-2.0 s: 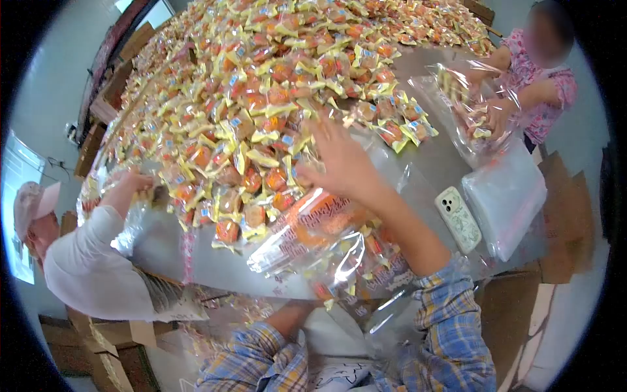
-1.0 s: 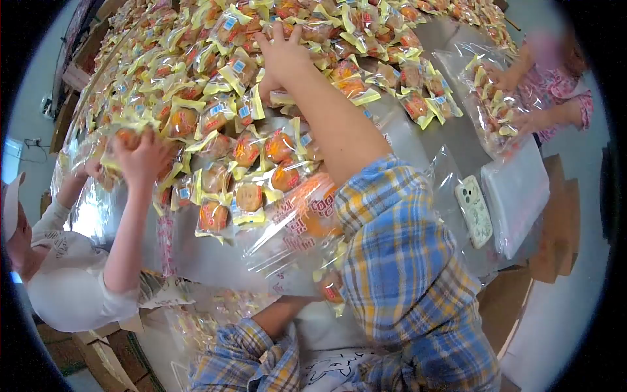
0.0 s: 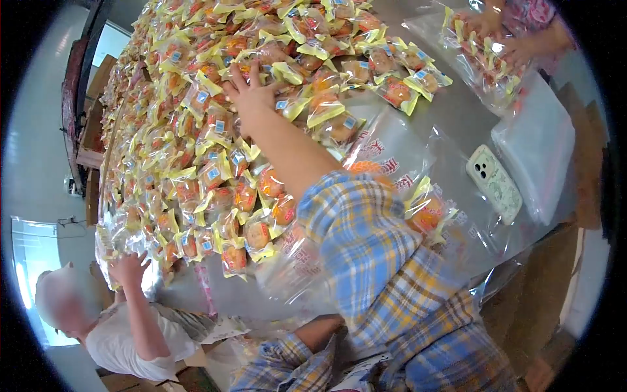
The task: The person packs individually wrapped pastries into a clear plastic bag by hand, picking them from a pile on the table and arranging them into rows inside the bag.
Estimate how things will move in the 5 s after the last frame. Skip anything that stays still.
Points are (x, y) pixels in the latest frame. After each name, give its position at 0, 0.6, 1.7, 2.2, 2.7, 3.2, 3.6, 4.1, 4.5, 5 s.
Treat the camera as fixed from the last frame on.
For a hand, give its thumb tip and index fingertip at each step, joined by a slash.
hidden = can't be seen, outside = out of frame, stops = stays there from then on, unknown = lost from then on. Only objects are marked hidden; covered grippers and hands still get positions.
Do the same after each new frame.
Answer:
clear plastic bag with orange label: (367, 211) (367, 211) (367, 211) (367, 211) (367, 211) (367, 211) (367, 211) (367, 211) (367, 211) (383, 251)
handful of yellow-wrapped pastries: hidden hidden (257, 87) (249, 85) (219, 35) (496, 60) (539, 199) (515, 288) (509, 309) (510, 314)
left hand: (354, 288)/(356, 270) (168, 245)/(172, 233) (210, 223)/(215, 206) (288, 257)/(289, 240) (346, 275)/(345, 260) (366, 284)/(362, 269) (371, 281)/(365, 266) (374, 296)/(366, 283) (365, 327)/(359, 313) (387, 324)/(336, 305)
right hand: (251, 127)/(228, 84) (254, 124)/(234, 77) (258, 112)/(236, 78) (263, 102)/(244, 65) (218, 60)/(224, 27) (480, 100)/(487, 69) (523, 223)/(539, 191) (494, 312)/(523, 279) (484, 332)/(513, 303) (494, 337)/(519, 300)

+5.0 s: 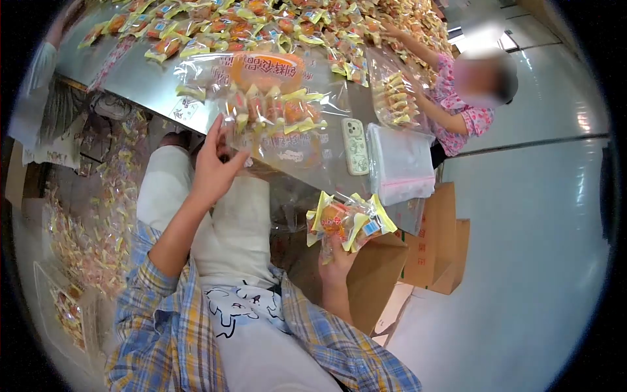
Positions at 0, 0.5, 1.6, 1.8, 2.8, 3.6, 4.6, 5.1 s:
clear plastic bag with orange label: (269, 110) (271, 106) (277, 79) (280, 72) (305, 100) (305, 111) (296, 100) (294, 86)
handful of yellow-wrapped pastries: (348, 220) (342, 215) (345, 172) (348, 167) (317, 185) (315, 151) (301, 118) (294, 117)
yellow-wrapped pastry: (239, 106) (244, 97) (248, 67) (245, 76) stops
left hand: (246, 153)/(217, 114) (255, 100)/(225, 82) (262, 69)/(236, 45) (264, 119)/(265, 89) (273, 153)/(289, 144) (281, 115)/(282, 108) (289, 190)/(297, 183) (291, 175)/(293, 139)
right hand: (329, 236)/(356, 216) (325, 229)/(351, 209) (340, 175)/(357, 171) (340, 173)/(357, 168) (295, 200)/(333, 179) (298, 174)/(311, 150) (280, 147)/(296, 110) (280, 135)/(296, 106)

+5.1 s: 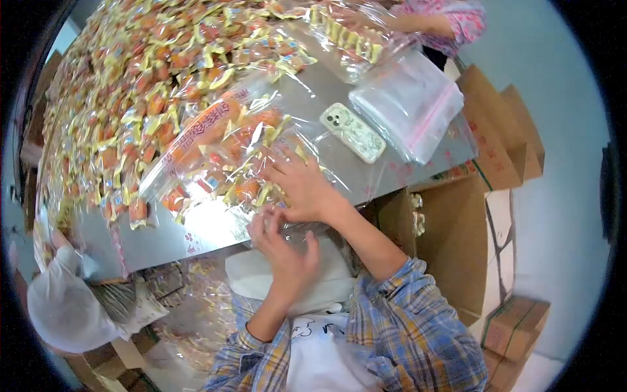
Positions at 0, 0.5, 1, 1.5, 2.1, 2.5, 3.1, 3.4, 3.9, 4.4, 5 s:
clear plastic bag with orange label: (240, 157) (230, 158) (226, 161) (226, 164) (222, 164) (221, 164) (220, 163) (219, 164) (217, 166) (218, 164) (220, 162)
yellow-wrapped pastry: (208, 181) (208, 181) (208, 181) (208, 181) (208, 181) (196, 176) (186, 185) stops
left hand: (307, 233)/(278, 211) (307, 201)/(270, 167) (296, 200)/(255, 172) (299, 197)/(258, 170) (295, 197)/(259, 170) (293, 198)/(260, 173) (294, 202)/(261, 176) (296, 200)/(261, 175) (292, 202)/(265, 180) (294, 200)/(260, 177) (298, 204)/(264, 176)
right hand: (270, 207)/(259, 170) (280, 172)/(272, 144) (239, 166)/(240, 135) (209, 201)/(200, 150) (203, 184)/(200, 154) (203, 181)/(188, 172) (202, 198)/(190, 179) (205, 180)/(195, 167) (210, 182)/(199, 168) (204, 199)/(189, 180) (202, 201)/(196, 163)

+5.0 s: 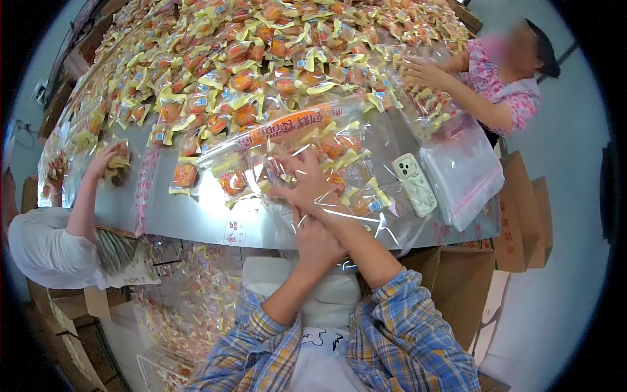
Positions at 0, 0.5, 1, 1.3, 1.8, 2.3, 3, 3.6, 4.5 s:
right hand: (269, 198)/(277, 159) (298, 171)/(315, 153) (286, 184)/(280, 165) (287, 184)/(276, 169) (273, 189)/(268, 163) (272, 185)/(278, 155) (295, 179)/(283, 159) (291, 172)/(290, 152) (286, 182)/(289, 155)

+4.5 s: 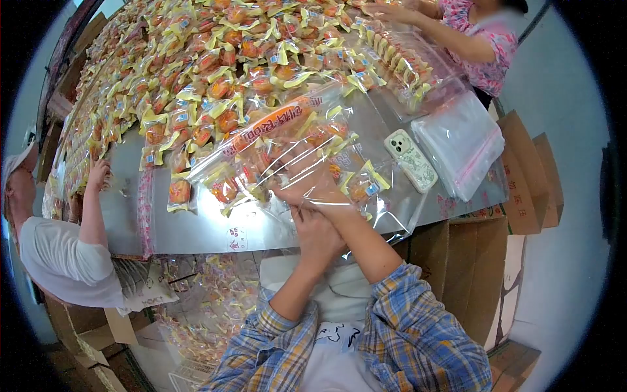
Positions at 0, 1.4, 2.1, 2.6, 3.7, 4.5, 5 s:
right hand: (276, 181)/(274, 153) (266, 190)/(266, 146) (281, 175)/(277, 152) (277, 180)/(264, 158) (304, 156)/(313, 136) (310, 153)/(325, 132) (321, 144)/(339, 130)

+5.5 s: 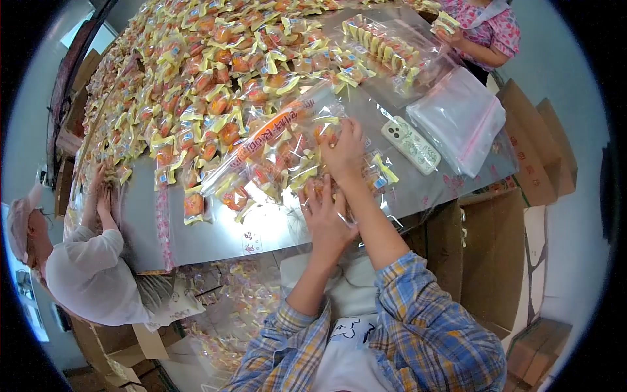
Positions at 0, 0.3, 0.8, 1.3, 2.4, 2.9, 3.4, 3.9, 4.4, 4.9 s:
clear plastic bag with orange label: (296, 162) (297, 161) (297, 160) (297, 163) (297, 164) (295, 164) (294, 163) (289, 166) (288, 167) (285, 173)
yellow-wrapped pastry: (327, 134) (323, 137) (314, 141) (312, 134) stops
left hand: (361, 212)/(342, 186) (362, 214)/(339, 186) (364, 212)/(340, 185) (364, 213)/(340, 183) (363, 213)/(338, 185) (363, 213)/(337, 184) (363, 215)/(337, 185) (357, 204)/(329, 180) (326, 190)/(308, 172) (308, 168)/(290, 150)
right hand: (326, 134)/(338, 120) (321, 144)/(322, 128) (307, 152)/(311, 130) (305, 164)/(297, 138) (301, 165)/(301, 127) (311, 155)/(304, 132) (303, 154)/(315, 125) (348, 178)/(357, 149) (332, 193)/(323, 170) (323, 180)/(318, 154)

